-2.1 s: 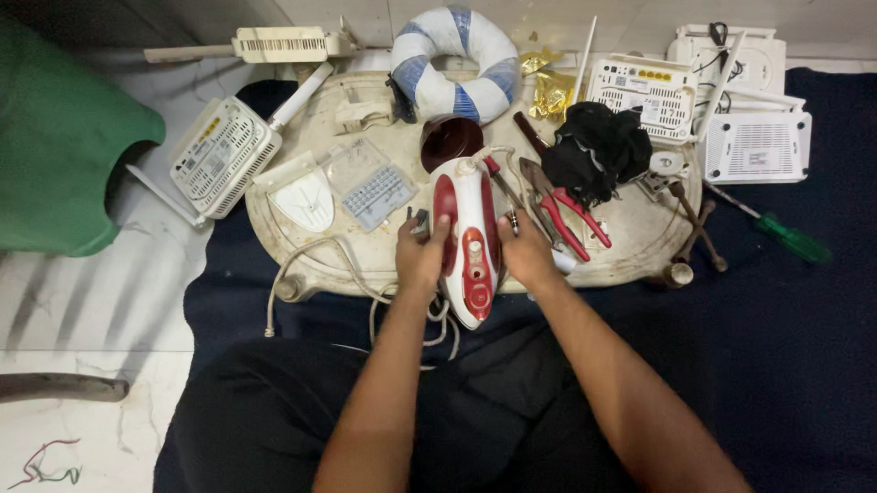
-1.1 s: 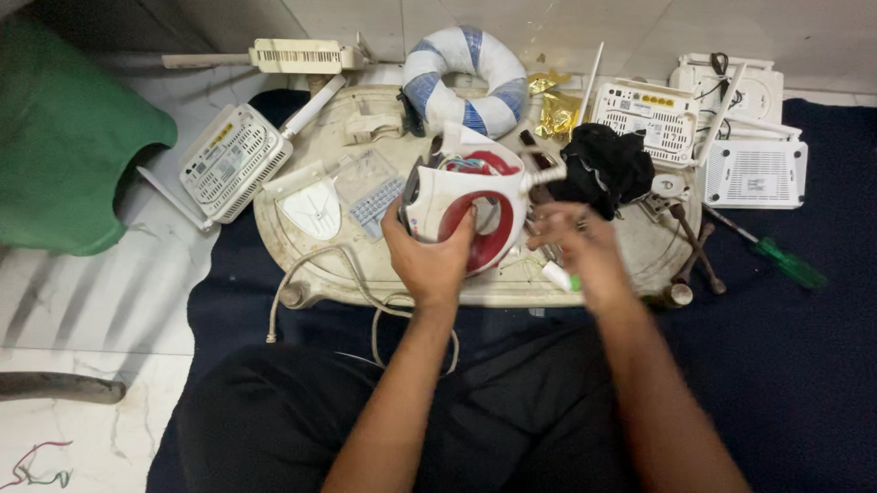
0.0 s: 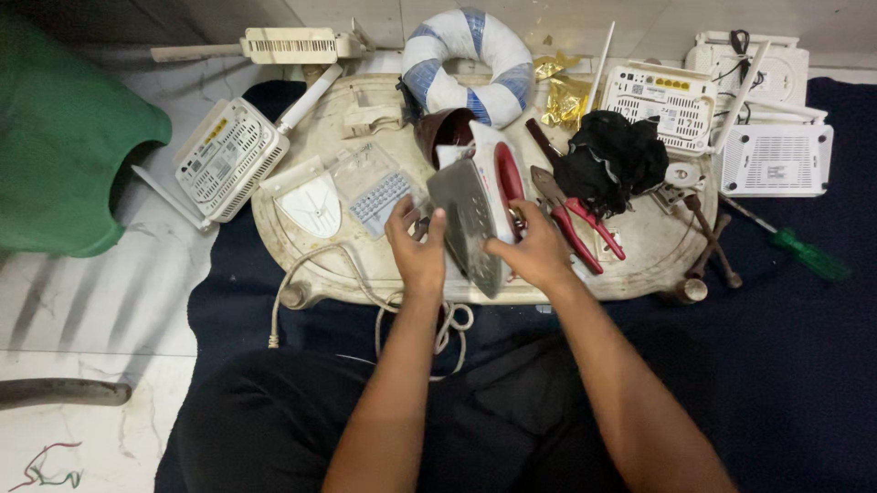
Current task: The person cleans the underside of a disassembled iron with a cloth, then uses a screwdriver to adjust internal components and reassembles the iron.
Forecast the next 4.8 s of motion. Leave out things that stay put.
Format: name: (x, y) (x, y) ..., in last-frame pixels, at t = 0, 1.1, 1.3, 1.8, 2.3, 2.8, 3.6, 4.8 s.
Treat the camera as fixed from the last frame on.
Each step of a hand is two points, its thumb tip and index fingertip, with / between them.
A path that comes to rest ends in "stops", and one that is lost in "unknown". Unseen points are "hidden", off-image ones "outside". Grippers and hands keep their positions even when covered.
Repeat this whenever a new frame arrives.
red and white clothes iron: (477, 208) (495, 222) (480, 223) (472, 218) (477, 213) (481, 208) (488, 215) (487, 213)
small lime-green screwdriver: (518, 219) (552, 222) (549, 246) (546, 250) (547, 239) (557, 236) (544, 241) (563, 229)
left hand: (441, 214)/(408, 199) (498, 231)/(462, 185) (461, 222)/(458, 197) (467, 220)/(433, 180) (502, 240)/(494, 215) (515, 257)/(497, 217) (494, 246)/(483, 251) (519, 243)/(414, 180)
right hand: (487, 247)/(514, 202) (522, 221)/(517, 197) (538, 214)/(520, 195) (519, 248)/(509, 198) (507, 267)/(514, 197) (522, 268)/(522, 200) (502, 292)/(519, 197) (515, 258)/(522, 197)

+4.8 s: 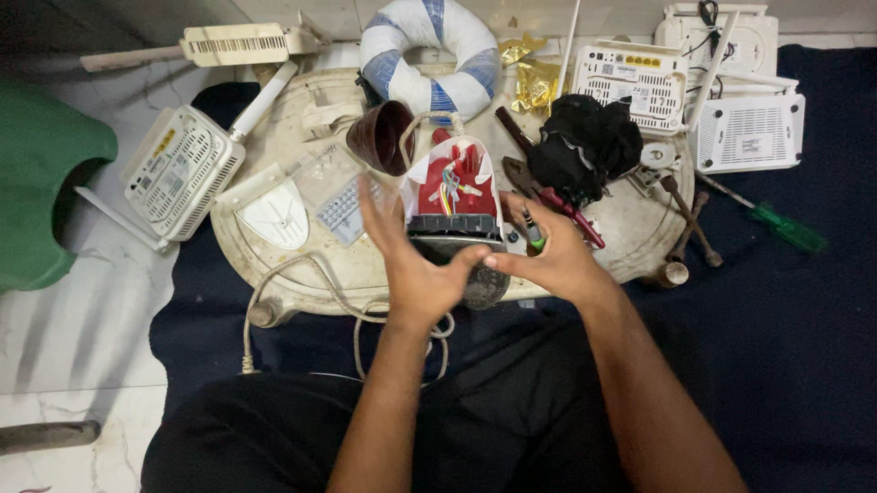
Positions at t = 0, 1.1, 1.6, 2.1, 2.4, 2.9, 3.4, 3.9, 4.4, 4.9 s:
red and white clothes iron: (455, 216) (447, 213) (453, 211) (467, 193) (457, 190) (459, 194) (465, 198) (459, 197) (450, 203) (475, 201)
red-handled pliers: (559, 205) (559, 205) (550, 197) (547, 198) (585, 165) (573, 194) (572, 206) (528, 210) (546, 191) (572, 193)
small lime-green screwdriver: (532, 231) (507, 264) (538, 249) stops
left hand: (489, 248)/(371, 189) (506, 235)/(401, 199) (483, 243)/(411, 171) (499, 228)/(435, 147) (480, 228)/(416, 150) (488, 230)/(421, 150) (486, 243)/(428, 150) (490, 239)/(421, 156) (477, 237)/(405, 163) (489, 247)/(450, 151)
right hand: (490, 261)/(493, 194) (504, 200)/(482, 195) (528, 228)/(569, 193) (538, 212)/(558, 207) (554, 190)/(559, 191) (540, 233)/(534, 182) (541, 220)/(549, 201) (529, 233)/(533, 182) (535, 221)/(546, 173) (552, 222)/(564, 177)

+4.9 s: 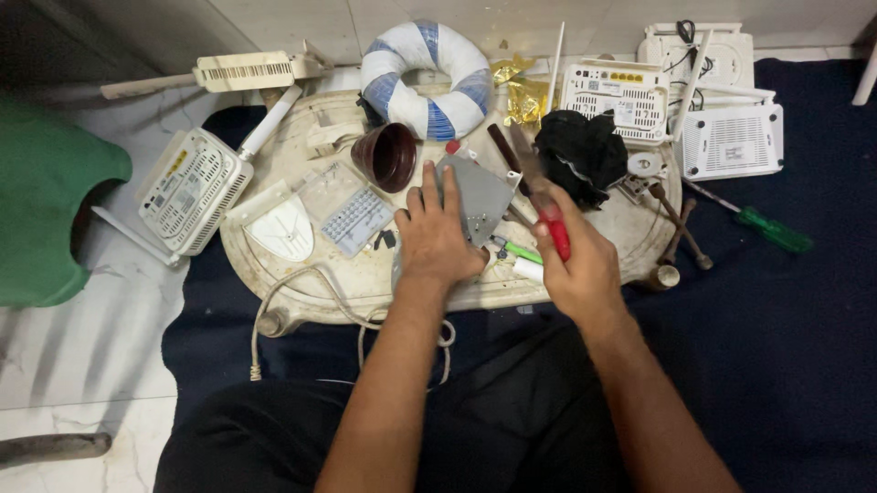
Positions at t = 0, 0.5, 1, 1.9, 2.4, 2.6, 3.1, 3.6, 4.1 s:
red and white clothes iron: (466, 212) (463, 209) (457, 247) (469, 238) (453, 229) (439, 227) (438, 219) (437, 225) (434, 229)
red-handled pliers: (543, 199) (531, 210) (537, 205) (529, 219) stops
left hand: (481, 256)/(442, 166) (476, 258)/(439, 165) (442, 236)/(454, 236) (414, 232)/(450, 216) (412, 241)/(417, 249) (415, 249)/(412, 249) (446, 280)/(431, 229) (472, 291)/(436, 246) (470, 294)/(434, 247)
right hand: (536, 229)/(547, 187) (522, 237)/(521, 218) (529, 238)/(546, 221) (501, 221)/(508, 195) (480, 227)/(483, 194) (464, 234)/(470, 196) (450, 268)/(464, 221) (477, 300)/(476, 247) (482, 303)/(479, 247)

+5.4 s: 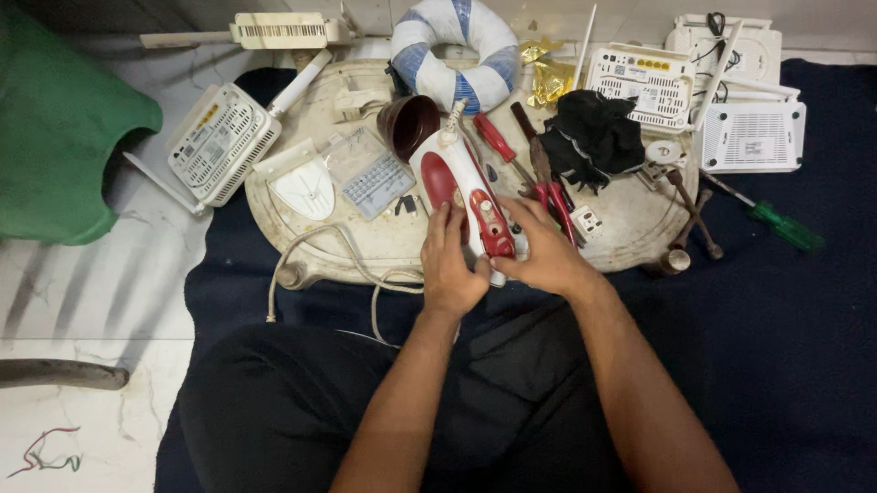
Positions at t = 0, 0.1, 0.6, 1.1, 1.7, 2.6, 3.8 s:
red and white clothes iron: (460, 199) (461, 199) (469, 194) (469, 194) (469, 194) (469, 194) (475, 188)
left hand: (482, 260)/(456, 207) (476, 255)/(454, 206) (400, 208)/(398, 198) (363, 195)/(356, 181) (367, 215)/(357, 186) (347, 203)/(351, 180) (476, 237)/(486, 177)
right hand: (495, 264)/(498, 198) (493, 248)/(507, 184) (430, 231)/(420, 214) (389, 178)/(390, 171) (411, 184)/(408, 183) (434, 216)/(419, 202) (501, 227)/(501, 206)

